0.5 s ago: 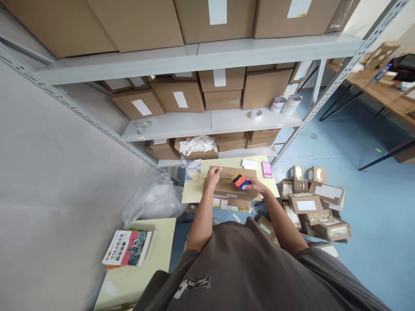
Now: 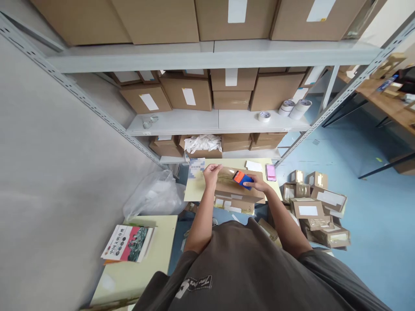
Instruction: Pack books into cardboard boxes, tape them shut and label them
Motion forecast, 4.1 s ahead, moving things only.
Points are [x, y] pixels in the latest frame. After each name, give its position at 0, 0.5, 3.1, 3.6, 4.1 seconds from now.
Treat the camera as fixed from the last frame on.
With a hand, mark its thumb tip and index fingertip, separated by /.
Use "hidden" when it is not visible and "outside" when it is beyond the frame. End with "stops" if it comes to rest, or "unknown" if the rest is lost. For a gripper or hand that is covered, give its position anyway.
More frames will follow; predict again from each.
brown cardboard box: [237, 187] [237, 187] [238, 184] [238, 183] [230, 182]
orange and blue tape dispenser: [243, 179] [233, 175] [280, 186] [278, 190] [274, 189]
left hand: [222, 164]/[218, 167] [211, 166]/[209, 168] [217, 173]/[217, 176] [219, 171]/[217, 174] [210, 174]/[209, 178]
right hand: [243, 185]/[244, 183] [233, 174]/[241, 179] [277, 185]/[286, 186] [277, 190]/[279, 193] [269, 193]/[271, 193]

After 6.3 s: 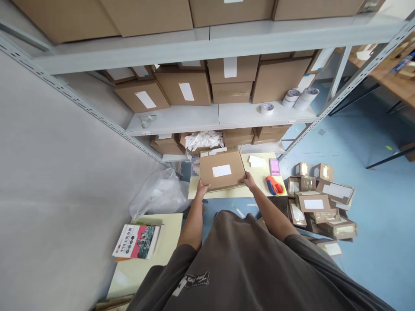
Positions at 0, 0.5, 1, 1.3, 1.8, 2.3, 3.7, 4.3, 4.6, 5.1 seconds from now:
brown cardboard box: [222, 170] [228, 168] [229, 166] [230, 166] [230, 169] [231, 166] [236, 167] [239, 169] [241, 172] [241, 172]

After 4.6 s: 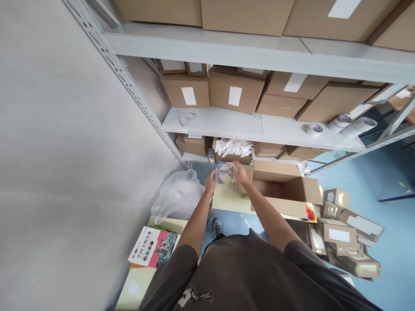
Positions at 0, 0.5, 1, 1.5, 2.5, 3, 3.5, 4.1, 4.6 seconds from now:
brown cardboard box: [279, 190] [279, 190] [279, 190] [279, 190] [274, 189] [272, 184] [272, 184] [259, 186] [257, 186]
blue and white book: [225, 173] [225, 171] [215, 172] [213, 163] [301, 198] stops
left hand: [216, 173]/[216, 170] [220, 175]/[218, 173] [211, 176]/[210, 175] [206, 169]/[204, 161] [265, 188]/[258, 185] [243, 184]/[239, 176] [246, 182]/[245, 176] [242, 203]/[242, 189] [235, 208]/[240, 193]
right hand: [232, 169]/[232, 161] [227, 175]/[229, 170] [219, 174]/[220, 170] [222, 166]/[221, 162] [288, 173]/[285, 164] [299, 187]/[298, 176] [312, 195]/[310, 186] [283, 194]/[283, 183] [292, 205]/[285, 195]

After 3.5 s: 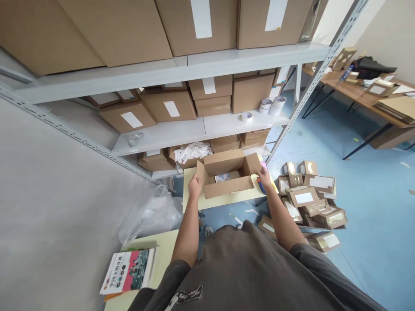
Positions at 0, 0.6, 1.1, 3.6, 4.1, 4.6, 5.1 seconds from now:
brown cardboard box: [227, 174] [217, 179] [216, 179] [211, 176] [210, 178] [215, 179] [217, 179]
orange and blue tape dispenser: [261, 185] [261, 185] [261, 185] [265, 183] [266, 187] [241, 168] [217, 172]
left hand: [198, 178]/[199, 174] [200, 198]/[200, 186] [195, 205]/[199, 190] [205, 170]/[196, 173] [200, 172]/[192, 177] [201, 171]/[193, 172] [199, 172]/[194, 172]
right hand: [256, 170]/[257, 164] [232, 178]/[233, 169] [240, 185]/[234, 178] [266, 187]/[266, 183] [263, 191]/[266, 189] [240, 173]/[241, 165] [215, 175]/[218, 174]

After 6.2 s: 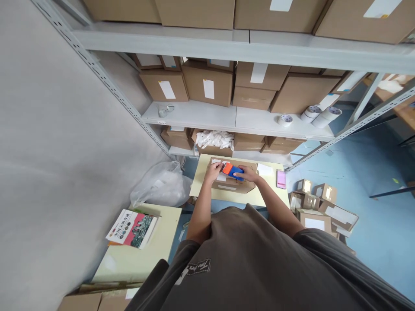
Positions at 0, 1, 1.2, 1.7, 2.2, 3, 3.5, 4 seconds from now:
brown cardboard box: [232, 176] [232, 176] [232, 176] [230, 175] [231, 173] [232, 171] [222, 166] [224, 171]
orange and blue tape dispenser: [233, 171] [243, 167] [241, 168] [239, 170] [246, 173] [274, 175] [232, 154] [222, 157]
left hand: [224, 163]/[225, 167] [201, 159]/[201, 162] [203, 161]/[201, 164] [209, 166]/[206, 169] unknown
right hand: [234, 173]/[237, 174] [239, 168]/[250, 170] [237, 169]/[247, 171] [236, 170]/[245, 171] [241, 173]/[250, 171] [269, 174]/[279, 179] [227, 152]/[239, 156] [216, 157]/[226, 154]

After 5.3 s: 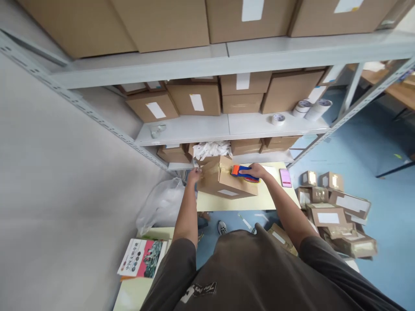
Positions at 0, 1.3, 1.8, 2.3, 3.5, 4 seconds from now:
brown cardboard box: hidden [249, 184] [230, 178] [218, 182] [245, 179] [242, 178]
orange and blue tape dispenser: [243, 173] [298, 188] [253, 173] [215, 174] [276, 179] [280, 193]
right hand: [239, 172]/[250, 176] [294, 188]/[305, 191] [249, 173]/[259, 176] [209, 175]/[218, 170] [272, 180]/[278, 175] [279, 196]/[280, 195]

